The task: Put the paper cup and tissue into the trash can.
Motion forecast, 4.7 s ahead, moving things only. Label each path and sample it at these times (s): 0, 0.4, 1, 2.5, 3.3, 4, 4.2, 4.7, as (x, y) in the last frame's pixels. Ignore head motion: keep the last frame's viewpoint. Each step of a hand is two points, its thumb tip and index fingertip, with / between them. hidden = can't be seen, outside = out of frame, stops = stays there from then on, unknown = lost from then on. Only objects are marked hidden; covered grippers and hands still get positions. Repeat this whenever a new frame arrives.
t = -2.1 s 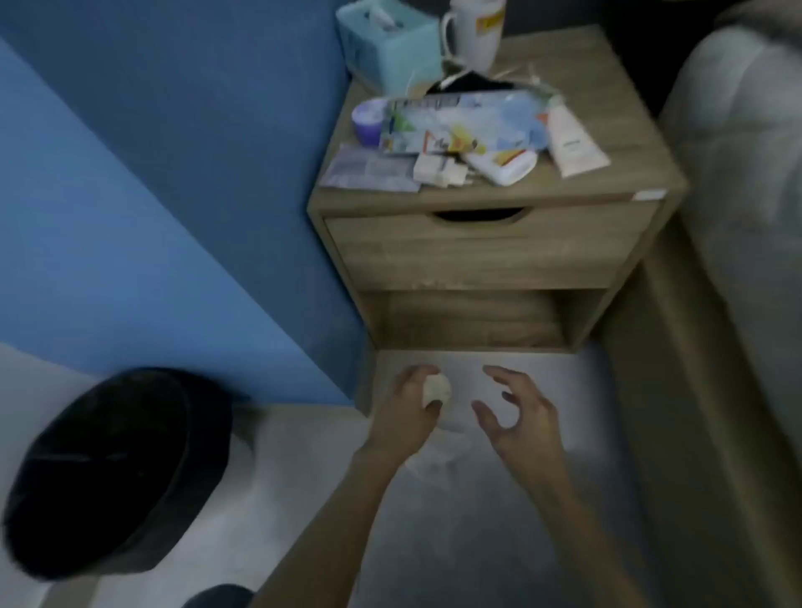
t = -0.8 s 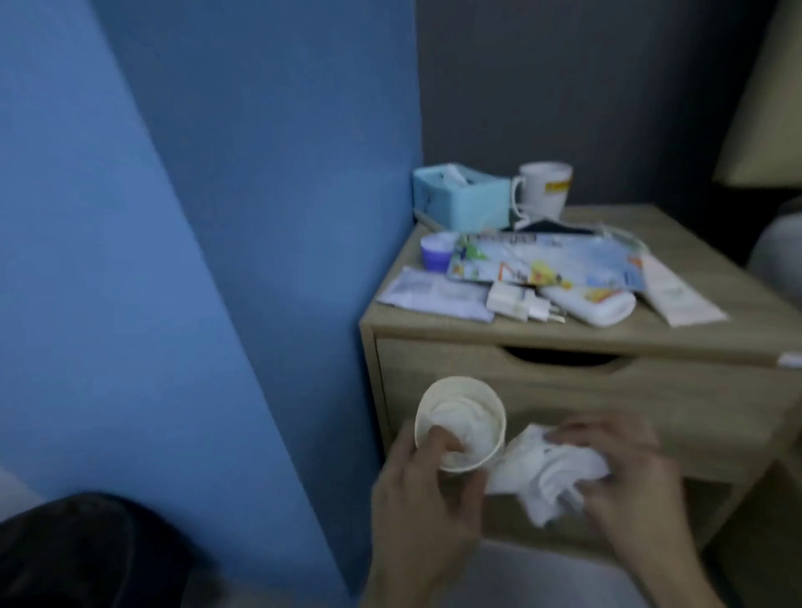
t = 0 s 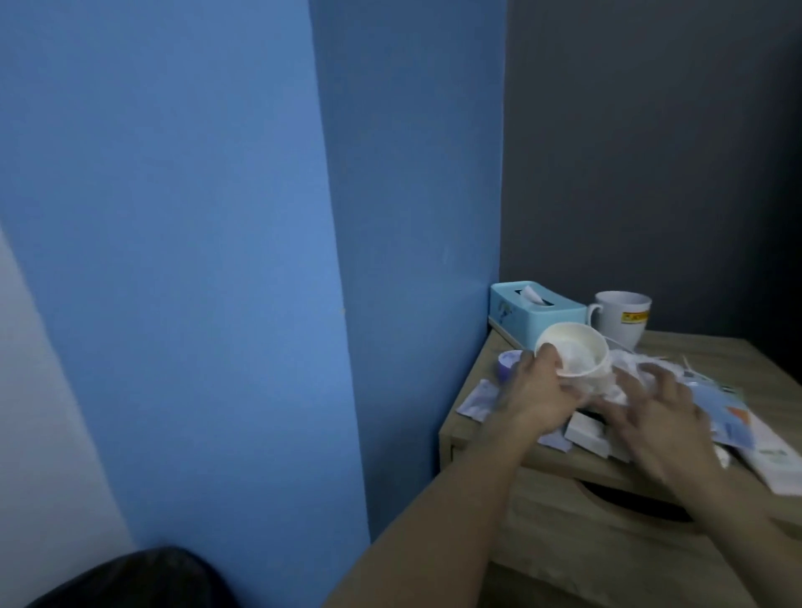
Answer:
white paper cup: (574, 359) (550, 377) (566, 379) (555, 398) stops
crumpled white tissue: (629, 375) (610, 395) (600, 399) (619, 425) stops
left hand: (574, 386)/(556, 368) (547, 388)/(536, 381) (560, 400)/(548, 382) (555, 519)/(522, 431) (540, 498)/(521, 448) (593, 516)/(538, 452) (658, 515)/(587, 459) outside
right hand: (605, 402)/(614, 376) (607, 420)/(603, 391) (596, 434)/(586, 404) (630, 559)/(621, 455) (663, 533)/(613, 442) (726, 542)/(634, 477) (724, 502)/(646, 476) outside

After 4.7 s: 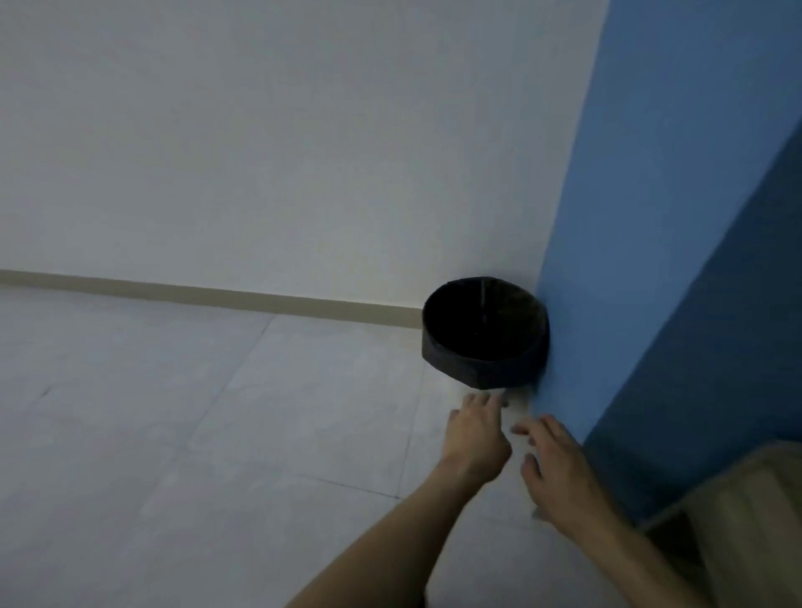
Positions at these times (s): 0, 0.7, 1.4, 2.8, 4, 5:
white paper cup: outside outside outside outside (635, 478) hidden
crumpled white tissue: outside outside outside outside (721, 517) outside
trash can with black liner: (485, 333) (481, 331) (471, 465) (493, 591) stops
left hand: (496, 435)/(503, 400) (458, 351)/(453, 355) (451, 541)/(451, 534) outside (707, 553)/(659, 511) (519, 596)/(512, 539)
right hand: (527, 447)/(512, 422) (496, 354)/(490, 357) (505, 543)/(495, 549) outside (783, 603)/(774, 544) outside/(558, 559)

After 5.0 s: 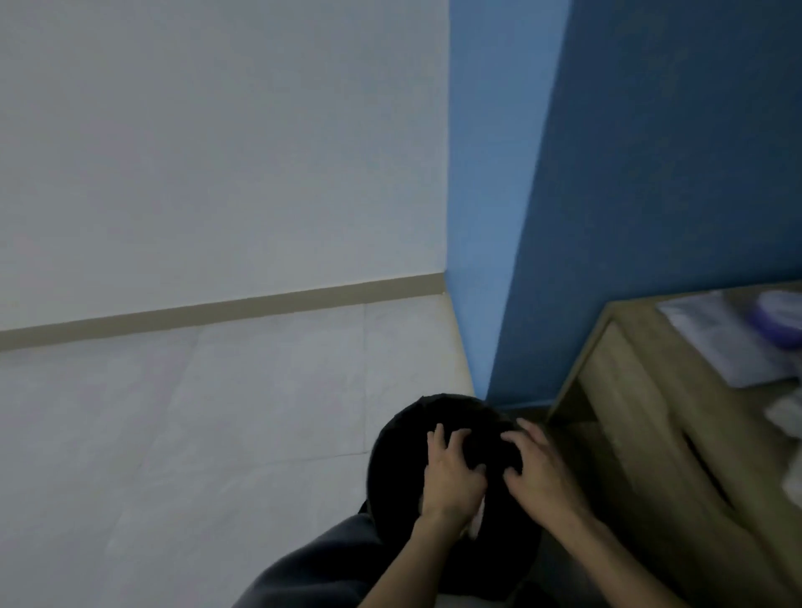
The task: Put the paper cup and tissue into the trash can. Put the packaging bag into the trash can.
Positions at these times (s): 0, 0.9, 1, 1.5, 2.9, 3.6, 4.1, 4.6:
trash can with black liner: (451, 489) (451, 489) (451, 489) (451, 489) (451, 489) (451, 489) (447, 430) (418, 332)
colorful light blue packaging bag: hidden outside outside (783, 430) (441, 502) (451, 484) (399, 312) (399, 312)
left hand: (482, 462)/(470, 426) (729, 453)/(685, 380) (732, 455)/(686, 379) (721, 354)/(761, 399) (434, 494)/(424, 500) (484, 512)/(481, 501) (444, 498)/(441, 498) (410, 371)/(412, 362)
right hand: (508, 467)/(506, 429) outside outside outside outside/(495, 574) (492, 561)/(500, 500) (461, 496)/(456, 458) (421, 372)/(428, 357)

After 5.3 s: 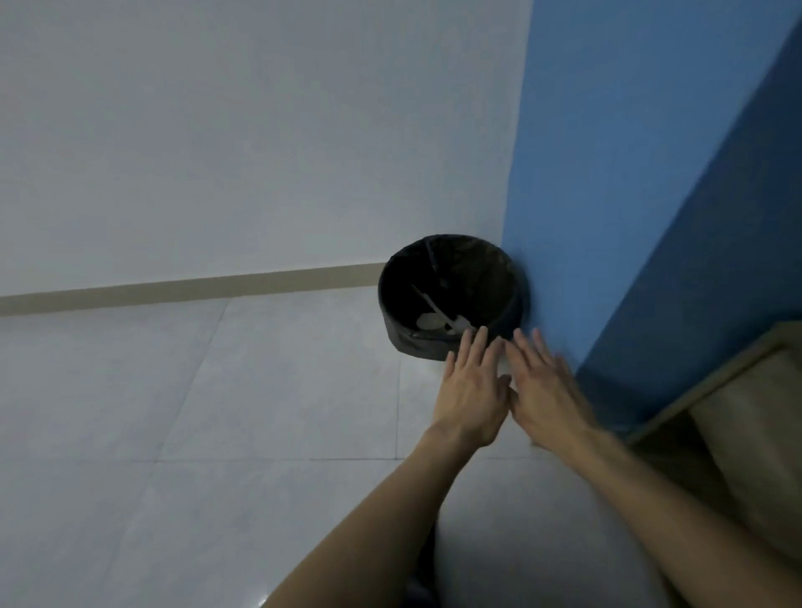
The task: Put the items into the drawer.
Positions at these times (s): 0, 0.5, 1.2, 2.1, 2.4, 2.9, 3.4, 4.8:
wooden nightstand drawer: (758, 451) (758, 451) (746, 579) (715, 594) (700, 589) (682, 589) (635, 596) (662, 531)
left hand: (513, 368)/(505, 330) outside outside outside outside outside/(776, 499) outside/(712, 501) outside
right hand: (507, 379)/(508, 327) outside outside outside outside outside outside outside

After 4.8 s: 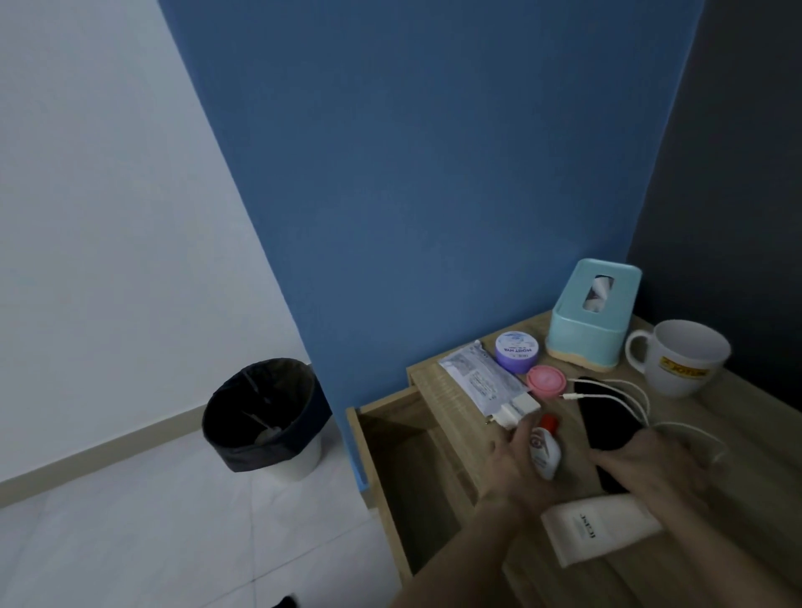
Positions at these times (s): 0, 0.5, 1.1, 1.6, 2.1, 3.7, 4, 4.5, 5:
white glue bottle with red cap: (544, 448) (467, 447) (478, 448) (448, 442) (408, 459) (357, 496) (364, 519) stops
flat black pouch: (609, 424) (575, 427) (531, 432) (502, 420) (442, 445) (389, 492) stops
white tube with black cap: (601, 527) (601, 527) (601, 527) (601, 527) (601, 527) (601, 527) (601, 527) (612, 543) (470, 494)
left hand: (564, 484)/(534, 409) (498, 477)/(456, 420) (497, 483)/(467, 421) (472, 472)/(432, 420) (431, 488)/(394, 440) (388, 505)/(360, 477) (501, 505)/(484, 455) outside/(582, 559) (489, 528)/(456, 492)

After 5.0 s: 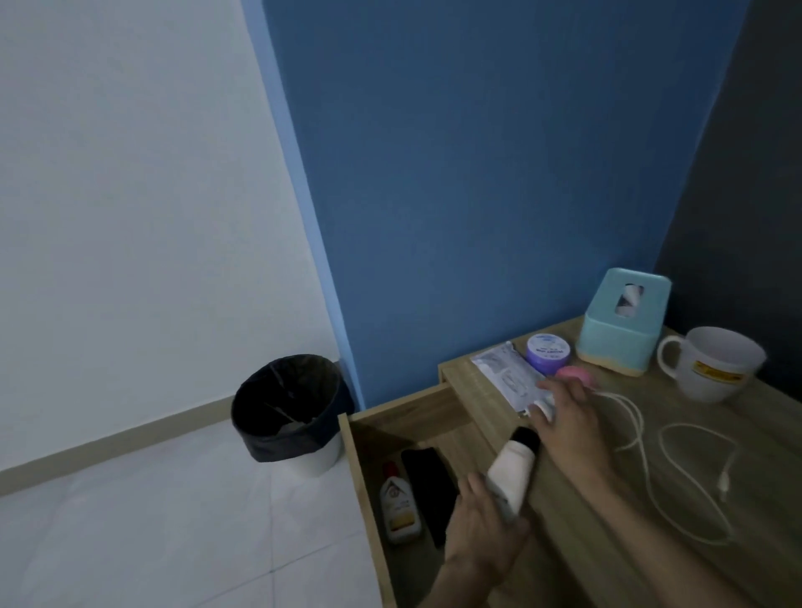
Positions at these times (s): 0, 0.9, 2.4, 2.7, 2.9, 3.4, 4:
white tube with black cap: (513, 471) (424, 468) (392, 594) stops
pale lavender sachet: (508, 375) (489, 383) (387, 594) stops
white charger plug: (541, 406) (577, 438) (577, 438) (577, 438) (577, 438) (581, 443) (584, 442)
small round pink container: (574, 376) (574, 376) (574, 376) (574, 376) (574, 376) (574, 376) (562, 395)
left hand: (522, 513)/(488, 479) (454, 501)/(407, 467) unknown
right hand: (529, 412)/(538, 389) (485, 411)/(514, 383) (452, 496)/(461, 449) (514, 471)/(519, 436) (566, 473)/(583, 455) (571, 462)/(583, 450) (576, 462)/(584, 448)

